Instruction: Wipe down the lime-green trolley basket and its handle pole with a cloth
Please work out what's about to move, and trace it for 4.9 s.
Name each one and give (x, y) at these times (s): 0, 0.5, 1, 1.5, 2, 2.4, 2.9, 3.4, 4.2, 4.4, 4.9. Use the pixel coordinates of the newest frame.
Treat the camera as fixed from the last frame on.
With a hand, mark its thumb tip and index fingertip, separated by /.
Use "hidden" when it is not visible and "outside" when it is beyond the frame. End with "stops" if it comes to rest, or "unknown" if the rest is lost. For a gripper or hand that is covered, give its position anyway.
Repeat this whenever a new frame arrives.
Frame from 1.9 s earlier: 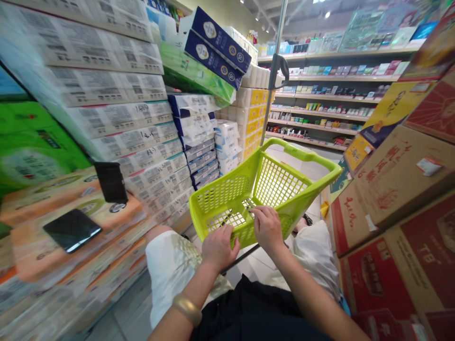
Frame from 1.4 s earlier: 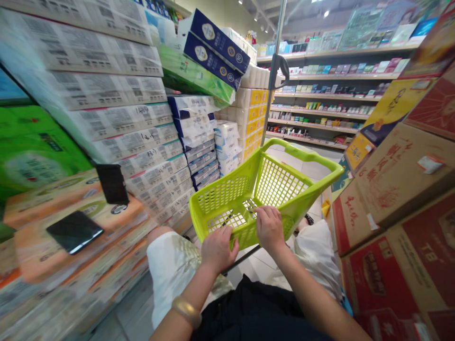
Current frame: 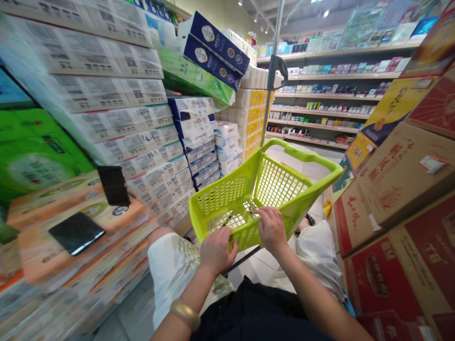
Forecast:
right hand: (260, 219)/(251, 214) (257, 224)/(247, 216) (258, 225)/(247, 217) (255, 227)/(245, 212) (256, 225)/(245, 218) (250, 228)/(239, 220) (252, 227)/(242, 218) (256, 223)/(245, 217) (246, 229)/(235, 223) (261, 219)/(250, 214) (262, 219)/(251, 214)

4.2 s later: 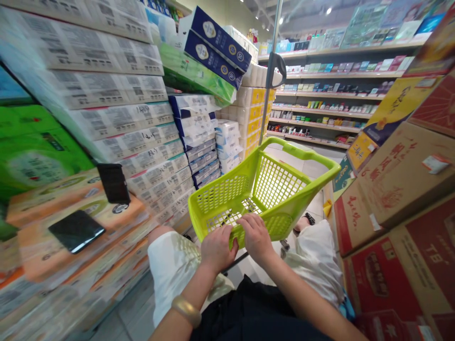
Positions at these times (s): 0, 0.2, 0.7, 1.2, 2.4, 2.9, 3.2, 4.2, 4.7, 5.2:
left hand: (233, 239)/(233, 233) (233, 239)/(233, 234) (231, 237)/(230, 233) (229, 236)/(229, 234) (228, 235)/(227, 232) (226, 235)/(225, 232) (228, 237)/(227, 233) (247, 238)/(249, 219) (245, 240)/(248, 220) (244, 240)/(246, 221)
right hand: (246, 228)/(236, 222) (262, 218)/(250, 213) (262, 218)/(251, 213) (257, 221)/(246, 216) (257, 220)/(245, 216) (252, 222)/(240, 217) (268, 214)/(257, 212) (264, 216)/(254, 213) (263, 219)/(252, 215) (278, 224)/(260, 216)

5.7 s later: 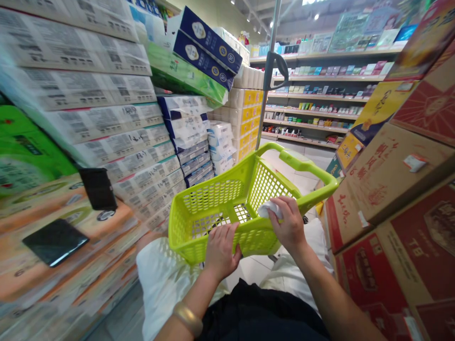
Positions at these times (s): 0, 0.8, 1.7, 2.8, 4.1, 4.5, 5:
right hand: (270, 211)/(268, 202) (270, 213)/(262, 212) (270, 221)/(263, 211) (262, 218)/(255, 213) (267, 217)/(260, 211) (253, 224)/(245, 219) (256, 223)/(249, 218)

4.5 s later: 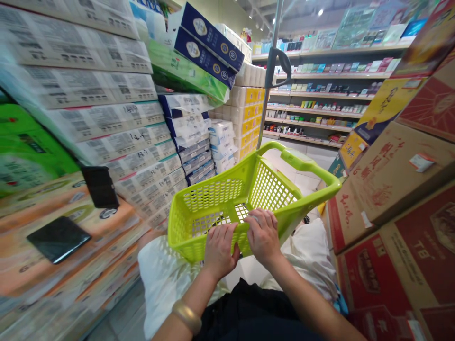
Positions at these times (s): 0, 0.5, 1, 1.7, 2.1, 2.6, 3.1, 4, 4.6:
left hand: (236, 243)/(238, 225) (236, 243)/(238, 225) (235, 243)/(238, 224) (234, 244)/(238, 223) (236, 243)/(239, 222) (236, 243)/(240, 223) (236, 244)/(239, 222) (242, 242)/(246, 219) (236, 235)/(241, 217)
right hand: (254, 224)/(246, 219) (257, 222)/(250, 218) (271, 215)/(264, 212) (267, 216)/(260, 213) (283, 206)/(276, 203) (293, 198)/(287, 197) (285, 202)/(279, 202) (273, 207)/(267, 208) (283, 203)/(277, 203)

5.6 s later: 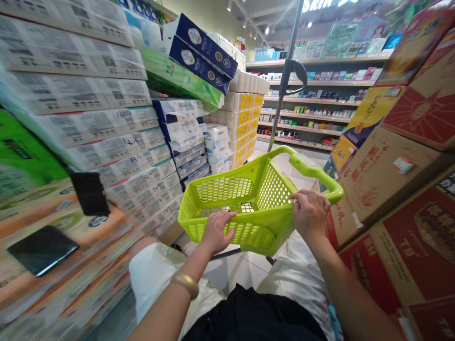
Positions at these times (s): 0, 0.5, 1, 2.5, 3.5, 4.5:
lime-green shopping trolley: (256, 202) (256, 201) (263, 201) (247, 203) (244, 204) (250, 194)
small white cloth: hidden hidden hidden (293, 224) (284, 217) (267, 199)
left hand: (232, 228)/(236, 215) (231, 223)/(234, 213) (242, 222)/(244, 212) (278, 245)/(284, 216) (267, 244)/(265, 241) (240, 222)/(247, 217)
right hand: (296, 200)/(290, 199) (304, 196)/(298, 196) (319, 193)/(312, 193) (300, 227)/(288, 221) (291, 222)/(279, 221) (271, 200)/(259, 193)

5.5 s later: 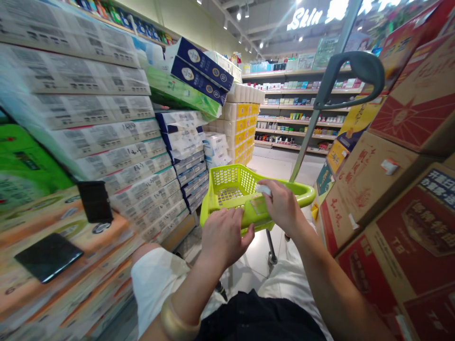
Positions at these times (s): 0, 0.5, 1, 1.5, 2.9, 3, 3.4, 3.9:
small white cloth: (264, 190) (273, 197) (272, 202) (271, 204) (255, 195) (256, 195) (259, 195) (268, 203)
right hand: (266, 193)/(256, 186) (270, 201)/(263, 192) (270, 206)/(262, 198) (268, 206)/(261, 199) (257, 195)/(250, 192) (250, 197)/(242, 193) (260, 194)/(252, 192) (267, 205)/(258, 198)

